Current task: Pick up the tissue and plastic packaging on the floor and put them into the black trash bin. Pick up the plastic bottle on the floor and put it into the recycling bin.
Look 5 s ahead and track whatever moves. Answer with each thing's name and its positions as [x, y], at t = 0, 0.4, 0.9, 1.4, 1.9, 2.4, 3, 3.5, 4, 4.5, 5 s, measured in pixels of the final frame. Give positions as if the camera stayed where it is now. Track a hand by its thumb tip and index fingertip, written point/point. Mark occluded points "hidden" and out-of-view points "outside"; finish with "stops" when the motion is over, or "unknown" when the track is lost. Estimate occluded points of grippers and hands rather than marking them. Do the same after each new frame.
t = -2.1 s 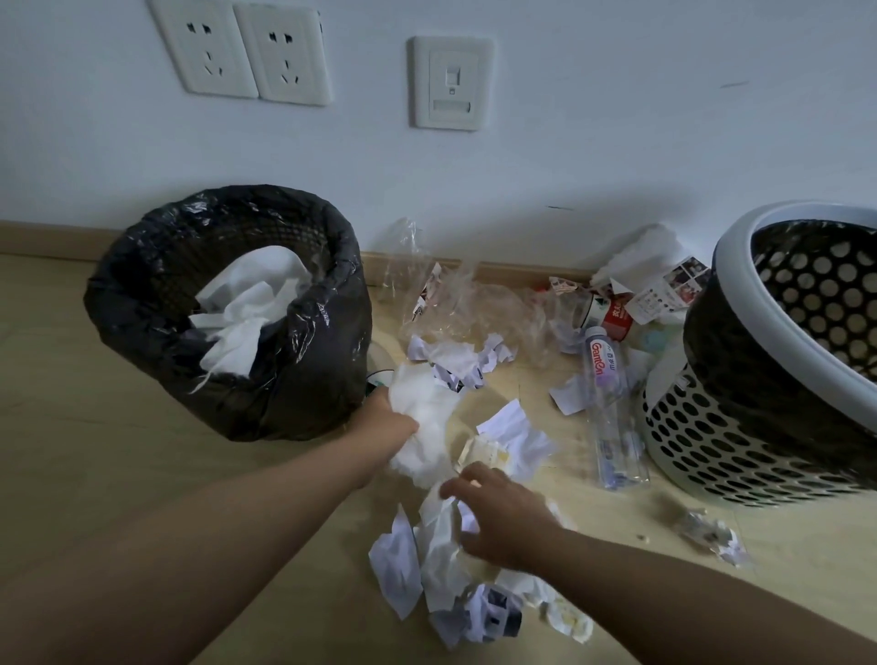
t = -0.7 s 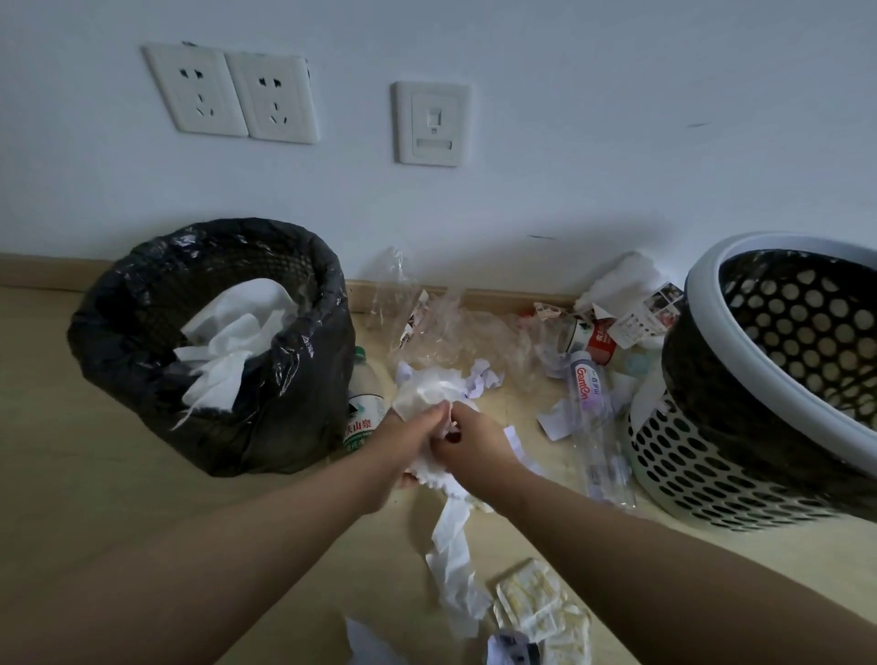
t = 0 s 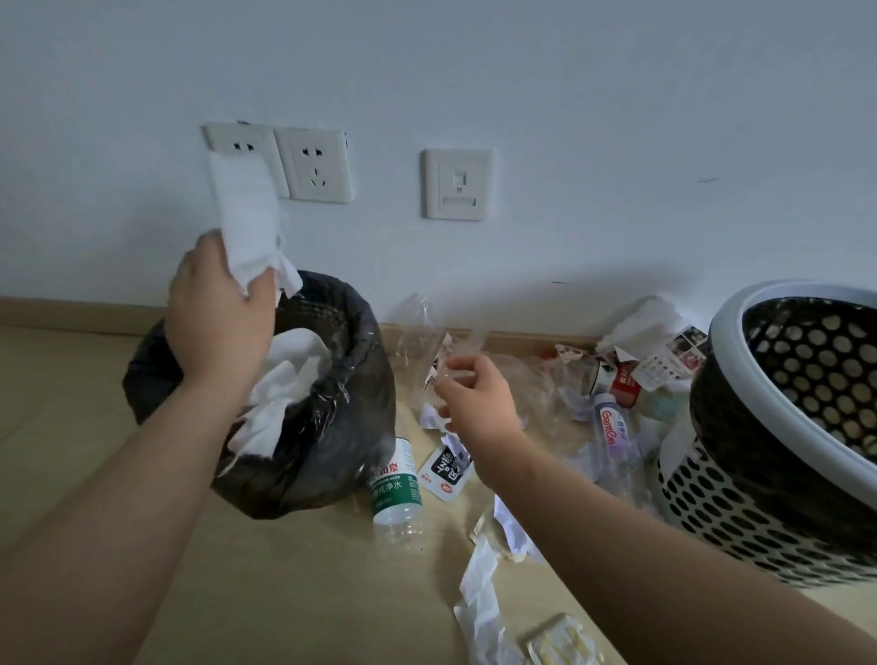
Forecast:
large white tissue: [249, 219] [311, 371] [299, 357] stops
green-capped water bottle: [395, 487] [395, 487] [395, 487] [402, 459] [500, 426] [709, 242] outside [799, 410] stops
clear bottle with purple label: [619, 452] [619, 452] [619, 452] [619, 452] [619, 452] [619, 452] [619, 452] [619, 452] [630, 455] [616, 489] [572, 489]
clear plastic bag: [417, 343] [417, 343] [417, 343] [417, 343] [468, 348] [545, 451] [545, 451] [545, 451] [545, 451] [545, 451] [479, 455]
left hand: [256, 264]/[228, 242] [322, 387]/[314, 360] [446, 353]/[465, 331] [428, 524]/[424, 481] [507, 481]/[514, 458] [611, 350]/[612, 254] [622, 318]/[635, 308] [587, 371]/[601, 369] [505, 435]/[515, 443] [486, 489]/[491, 492] [454, 463]/[461, 437]
right hand: [441, 381]/[439, 361] [453, 413]/[457, 395] [508, 418]/[508, 405] [533, 484]/[529, 486] [523, 435]/[527, 465] [655, 212]/[669, 226] outside [783, 341]/[785, 323] [606, 479]/[589, 450] [603, 560]/[602, 556] [589, 543]/[589, 503]

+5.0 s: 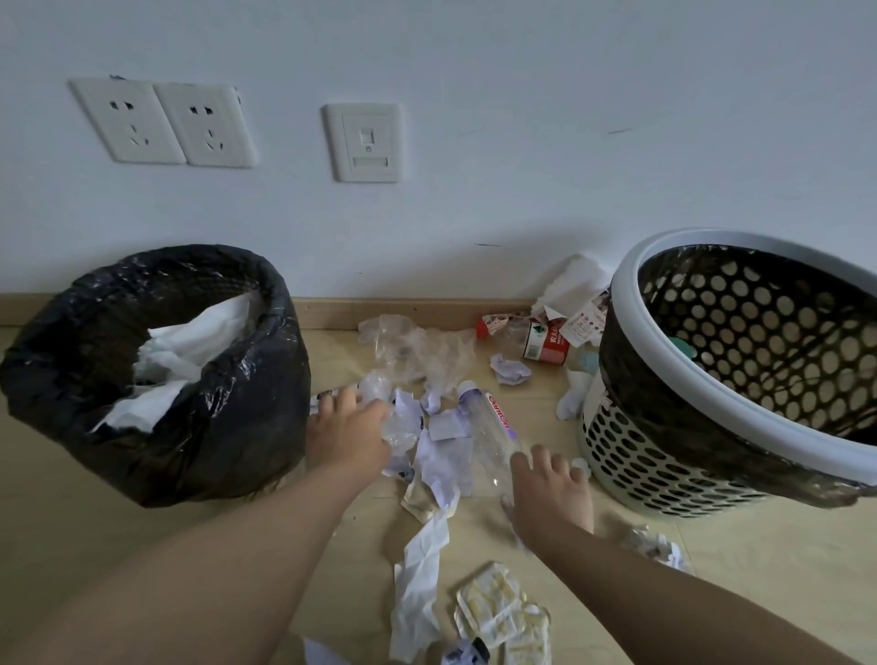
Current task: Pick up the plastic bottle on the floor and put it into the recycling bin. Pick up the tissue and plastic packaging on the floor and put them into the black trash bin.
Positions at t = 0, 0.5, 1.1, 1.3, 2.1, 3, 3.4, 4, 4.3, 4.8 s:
clear bottle with purple label: [499, 446] [521, 485] [468, 380] [460, 324] [790, 286] [665, 322] hidden hidden hidden hidden
yellow-patterned white wrapper: [491, 601] [491, 601] [491, 601] [491, 601] [491, 601] [491, 601] [491, 601] [470, 589] [481, 566] [493, 568]
yellow-patterned white wrapper: [529, 636] [529, 636] [529, 636] [529, 636] [529, 636] [529, 636] [529, 636] [529, 636] [529, 636] outside
clear plastic bag: [388, 418] [373, 440] [398, 461] stops
long white tissue strip: [418, 583] [418, 583] [418, 583] [418, 583] [418, 583] [418, 583] [418, 583] [415, 603] [421, 644] [439, 543]
left hand: [378, 430]/[386, 405] [376, 488]/[376, 448] [436, 362]/[428, 363] [450, 265]/[447, 276] [600, 224]/[611, 218] [440, 329]/[450, 325] [398, 558]/[414, 538] [415, 592]/[438, 554] [453, 555]/[464, 532] [465, 592]/[496, 552]
right hand: [512, 494]/[514, 457] [526, 523]/[535, 486] [464, 439]/[487, 388] [465, 396]/[481, 327] [767, 250]/[841, 228] [497, 314]/[490, 303] [509, 616]/[464, 560] [471, 601]/[469, 570] [496, 561]/[525, 561] outside/[507, 646]

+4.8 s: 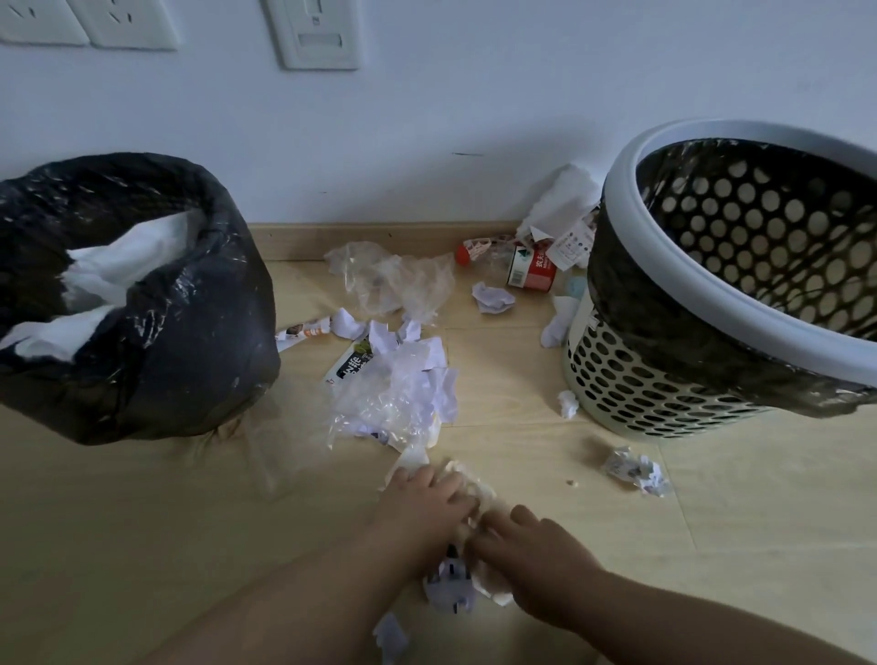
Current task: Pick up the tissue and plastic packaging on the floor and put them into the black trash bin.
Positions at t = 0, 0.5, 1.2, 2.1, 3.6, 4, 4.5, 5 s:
yellow-patterned white wrapper: [470, 491] hidden hidden [463, 558] [463, 558] [457, 541] [453, 528] [375, 336]
yellow-patterned white wrapper: [493, 583] [504, 556] [514, 518] [505, 519] [515, 501] [514, 499] [549, 522] [463, 346]
clear plastic bag: [377, 400] [377, 400] [359, 368] [363, 404] stops
long white tissue strip: [407, 466] [316, 519] stops
crumpled white paper sheet: [432, 388] [432, 388] [439, 393] [432, 406] [471, 440] [465, 448] stops
left hand: [444, 515]/[476, 477] [405, 520]/[412, 505] [406, 433]/[411, 418] [433, 503]/[435, 495] [422, 479]/[424, 473] [436, 601]/[472, 584] [452, 502]/[453, 505] [408, 328]/[395, 321]
right hand: outside/[486, 562] [526, 529]/[499, 505] [530, 510]/[514, 488] [520, 513]/[507, 492] [510, 471]/[517, 471] [512, 512]/[510, 486] [516, 493]/[511, 478] [433, 323]/[447, 322]

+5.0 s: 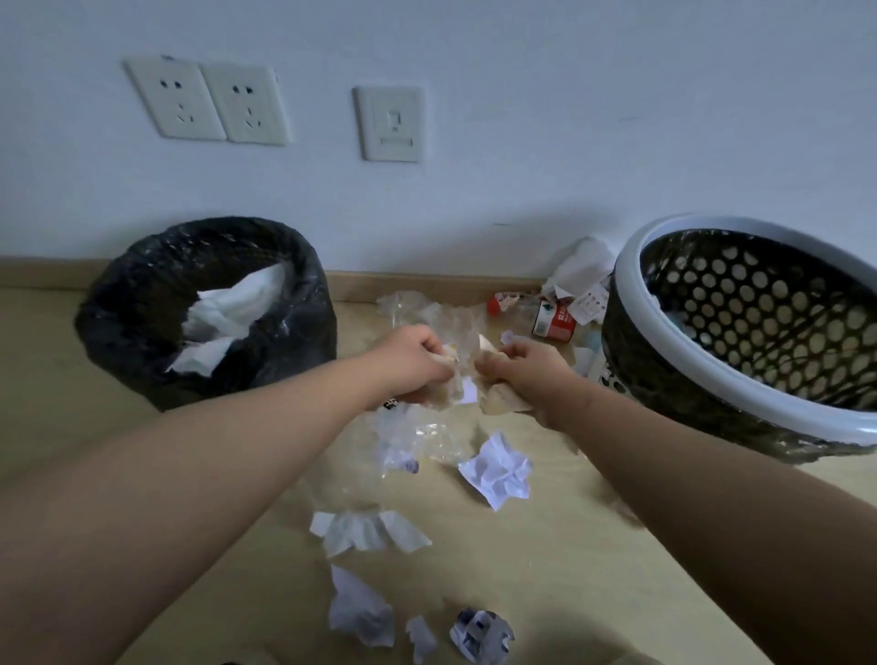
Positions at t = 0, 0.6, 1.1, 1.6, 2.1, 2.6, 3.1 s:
large white tissue: [243, 299] [243, 299] [243, 299] [234, 315] [206, 320] stops
yellow-patterned white wrapper: [441, 373] [153, 241] [214, 291] [214, 291] hidden hidden hidden
yellow-patterned white wrapper: [496, 384] [274, 265] [230, 299] hidden hidden hidden hidden
clear plastic bag: [391, 441] [391, 441] [391, 441] [391, 441] [391, 441] [391, 441] [396, 391]
left hand: [453, 367]/[445, 361] [160, 235]/[138, 236] [158, 254]/[162, 244] [203, 313]/[219, 317] [271, 312]/[283, 310] [316, 477]/[334, 443] [392, 434]/[376, 352]
right hand: [473, 364]/[484, 364] [259, 252]/[274, 255] [276, 227]/[279, 245] [337, 300]/[327, 313] [358, 385]/[360, 392] [414, 470]/[368, 423] [417, 374]/[401, 364]

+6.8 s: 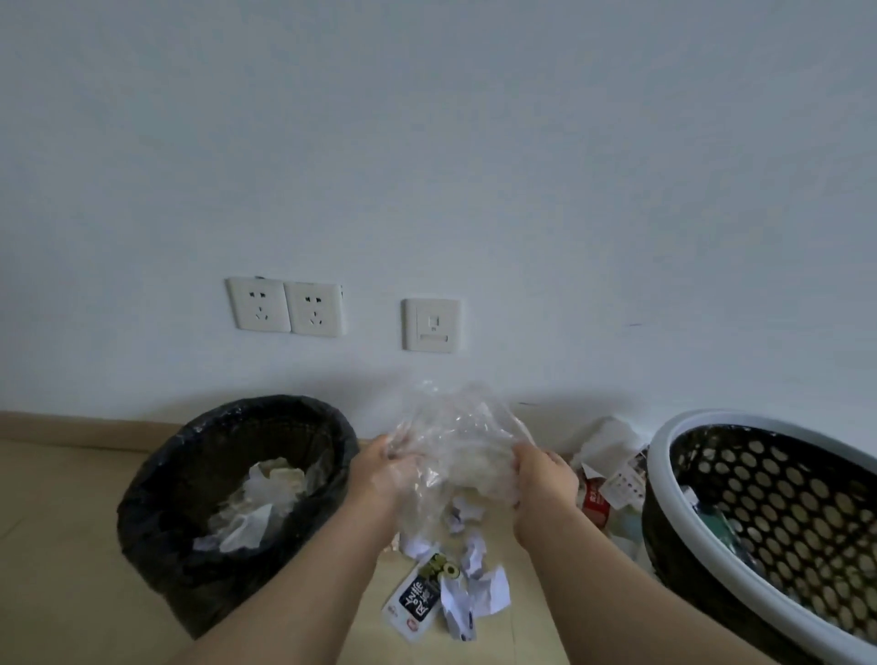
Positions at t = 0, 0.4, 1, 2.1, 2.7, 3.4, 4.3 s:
clear plastic bag: [455, 446] [397, 415] [272, 450] [260, 471] stops
crumpled translucent plastic film: [473, 463] [396, 449] [281, 471] [271, 480] stops
right hand: [513, 452]/[508, 450] [413, 412]/[428, 398] [372, 458]/[364, 449] [481, 583]/[480, 581] outside outside outside

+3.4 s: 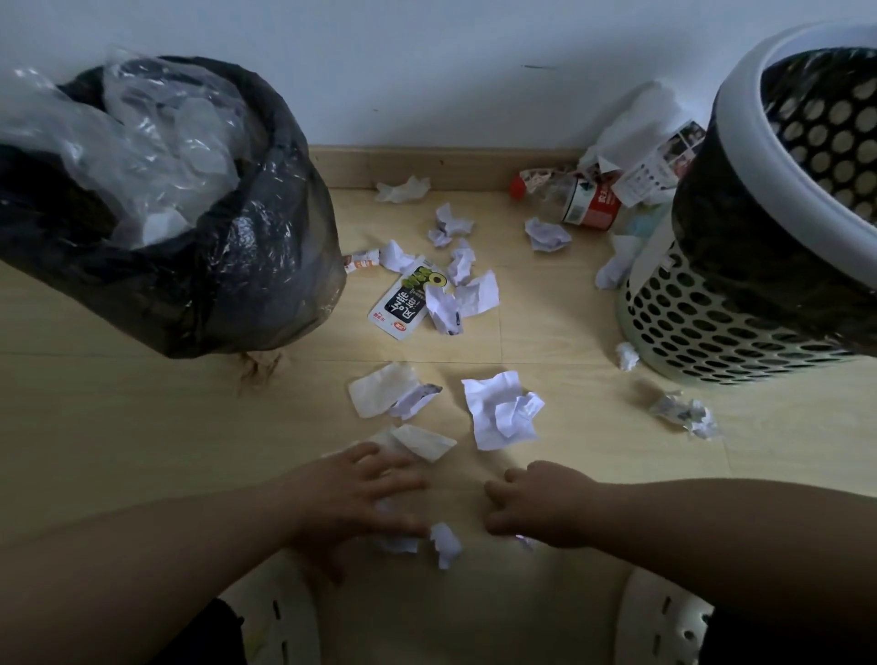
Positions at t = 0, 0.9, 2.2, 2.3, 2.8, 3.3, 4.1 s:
crumpled white paper sheet: [502, 409] [502, 409] [527, 469] [518, 474] [490, 469] [451, 403] [117, 102]
crumpled paper ball with dark print: [525, 539] hidden [554, 429] [561, 437] [598, 481] [502, 390] [242, 144]
crumpled white paper piece: [396, 537] [442, 582] hidden hidden hidden hidden hidden
small white paper scrap: [445, 544] [440, 579] hidden hidden hidden hidden hidden
left hand: [311, 610]/[397, 514] [446, 546]/[472, 515] [518, 492]/[520, 426] [503, 500]/[515, 447] [477, 467]/[478, 463] [456, 344]/[455, 340] outside
right hand: [537, 543]/[517, 532] [543, 467]/[515, 445] [569, 429]/[549, 424] [571, 433]/[553, 428] [586, 455]/[552, 444] [512, 339]/[523, 363] [259, 100]/[245, 119]

